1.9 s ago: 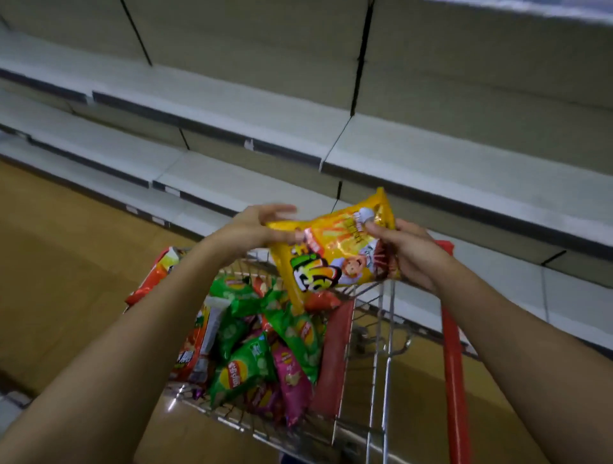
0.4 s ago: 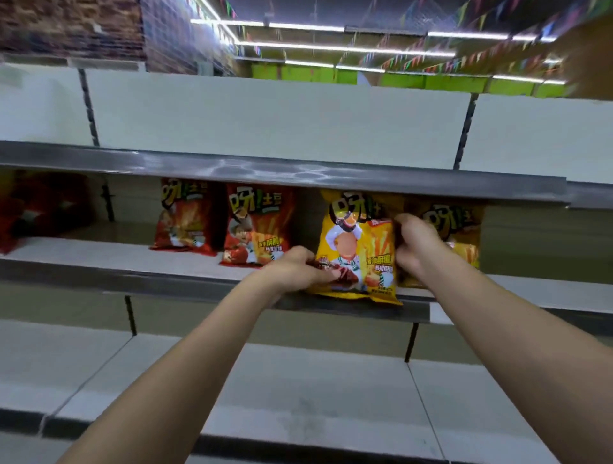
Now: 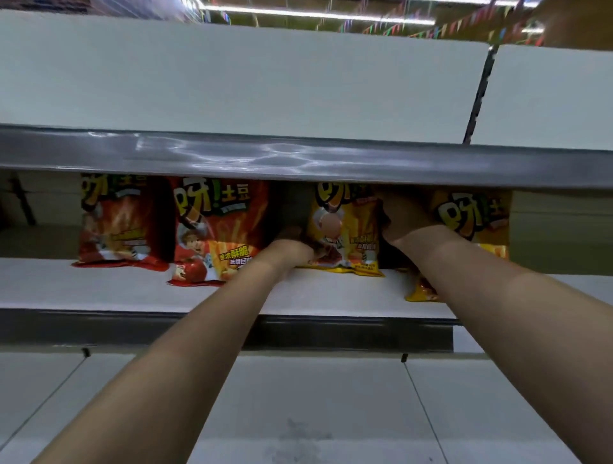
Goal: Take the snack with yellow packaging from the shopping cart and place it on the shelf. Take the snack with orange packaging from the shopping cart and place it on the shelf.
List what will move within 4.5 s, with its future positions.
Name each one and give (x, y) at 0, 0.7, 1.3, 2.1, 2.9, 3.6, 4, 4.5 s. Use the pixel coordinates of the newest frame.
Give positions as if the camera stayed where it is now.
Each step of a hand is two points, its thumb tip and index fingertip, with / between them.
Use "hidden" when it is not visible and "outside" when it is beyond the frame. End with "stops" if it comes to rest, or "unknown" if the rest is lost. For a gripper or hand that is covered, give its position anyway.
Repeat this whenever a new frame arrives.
right hand: (372, 195)/(368, 188) (360, 190)/(356, 200) outside outside unknown

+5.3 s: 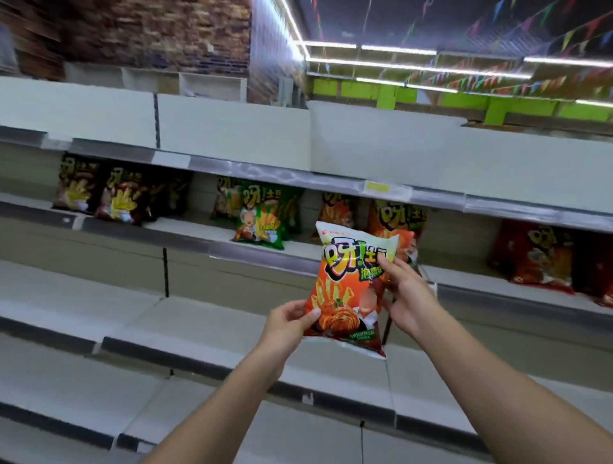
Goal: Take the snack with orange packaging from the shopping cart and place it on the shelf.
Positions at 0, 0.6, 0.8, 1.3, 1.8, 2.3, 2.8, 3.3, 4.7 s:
orange potato snack bag with white top: (351, 287) (331, 225) (337, 222) (335, 222) hidden hidden hidden hidden (336, 206)
orange potato snack bag with white top: outside outside outside outside outside outside outside outside (325, 285)
left hand: (319, 309)/(317, 306) (316, 232)/(306, 234) (321, 233)/(310, 231) (324, 236)/(312, 234) (279, 328)/(282, 330) outside outside outside (301, 319)/(297, 302)
right hand: (374, 257)/(375, 253) (345, 206)/(342, 209) (351, 203)/(347, 206) (351, 202)/(341, 208) (320, 293)/(326, 294) outside outside outside (360, 234)/(357, 240)

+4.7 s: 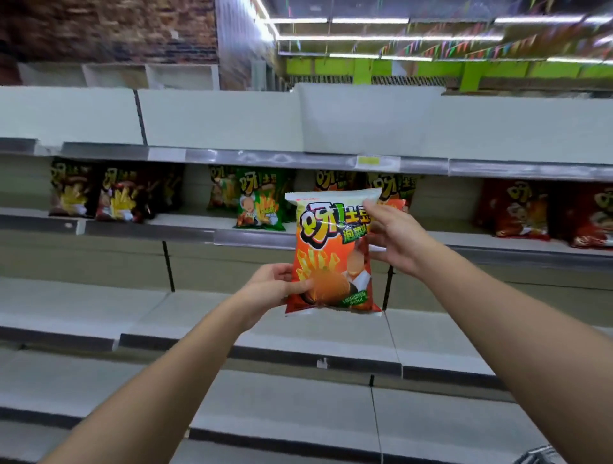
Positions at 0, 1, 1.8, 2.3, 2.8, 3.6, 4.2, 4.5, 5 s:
orange potato snack bag with white top: (332, 253) (331, 203) hidden hidden hidden hidden hidden hidden hidden
left hand: (316, 284)/(309, 272) (322, 221)/(306, 214) unknown
right hand: (360, 203)/(357, 211) (342, 178)/(339, 182) unknown

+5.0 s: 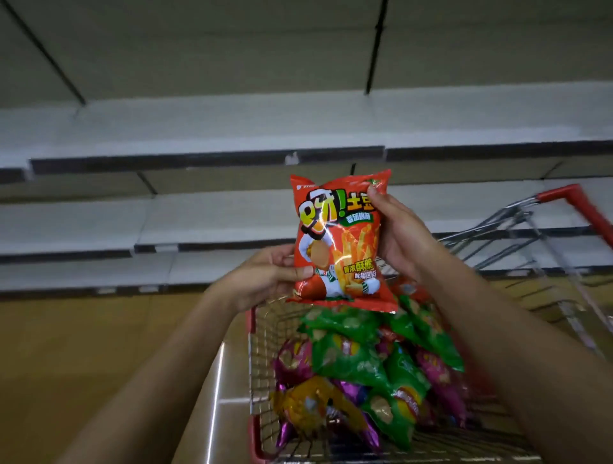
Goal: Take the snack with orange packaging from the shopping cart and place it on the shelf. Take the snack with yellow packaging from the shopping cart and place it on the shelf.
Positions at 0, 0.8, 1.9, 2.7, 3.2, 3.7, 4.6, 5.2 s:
red-orange tomato potato snack bag: (342, 242) outside outside outside stops
yellow potato snack bag: (321, 409) (321, 409) (321, 409) (321, 409) (321, 409) (326, 415) (310, 332) (302, 250)
left hand: (315, 276)/(322, 255) outside outside outside (365, 225)/(363, 227) (343, 377)/(327, 367) (313, 348)/(294, 339) (295, 267)/(272, 259)
right hand: (363, 191)/(353, 195) outside outside outside (424, 217)/(421, 213) (346, 332)/(342, 332) (330, 310)/(323, 297) (354, 219)/(340, 215)

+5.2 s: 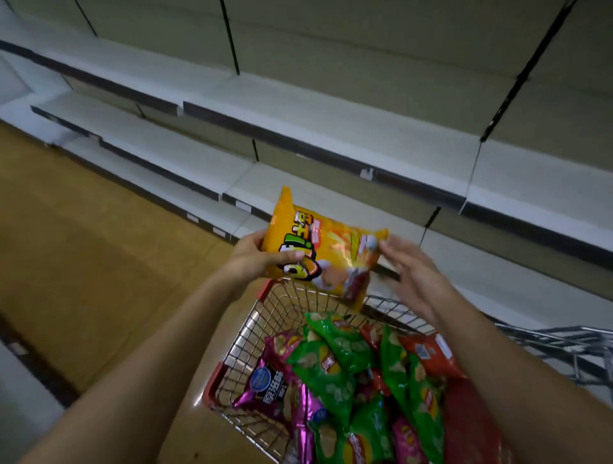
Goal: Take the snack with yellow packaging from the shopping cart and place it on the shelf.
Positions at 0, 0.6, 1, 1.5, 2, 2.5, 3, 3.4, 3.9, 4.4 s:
yellow potato snack bag: (323, 251) (337, 112) outside outside outside hidden hidden hidden hidden hidden
left hand: (303, 258)/(293, 244) (330, 196)/(324, 176) (261, 60)/(278, 49) (148, 8)/(177, 2) (305, 8)/(360, 16) unknown
right hand: (374, 244)/(374, 238) (377, 90)/(356, 101) outside outside outside unknown

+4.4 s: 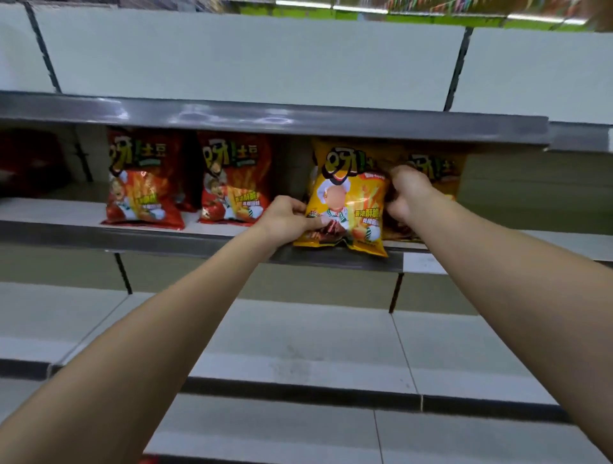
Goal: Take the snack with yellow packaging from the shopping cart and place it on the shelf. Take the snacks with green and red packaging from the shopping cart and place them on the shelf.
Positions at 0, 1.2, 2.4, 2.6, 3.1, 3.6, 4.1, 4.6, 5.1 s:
yellow potato snack bag: (349, 199) (294, 232) hidden hidden hidden hidden hidden hidden hidden
left hand: (329, 221)/(320, 220) (108, 373)/(103, 371) outside outside outside outside outside outside outside
right hand: (370, 167)/(379, 166) (191, 293)/(191, 278) outside outside outside outside outside outside outside

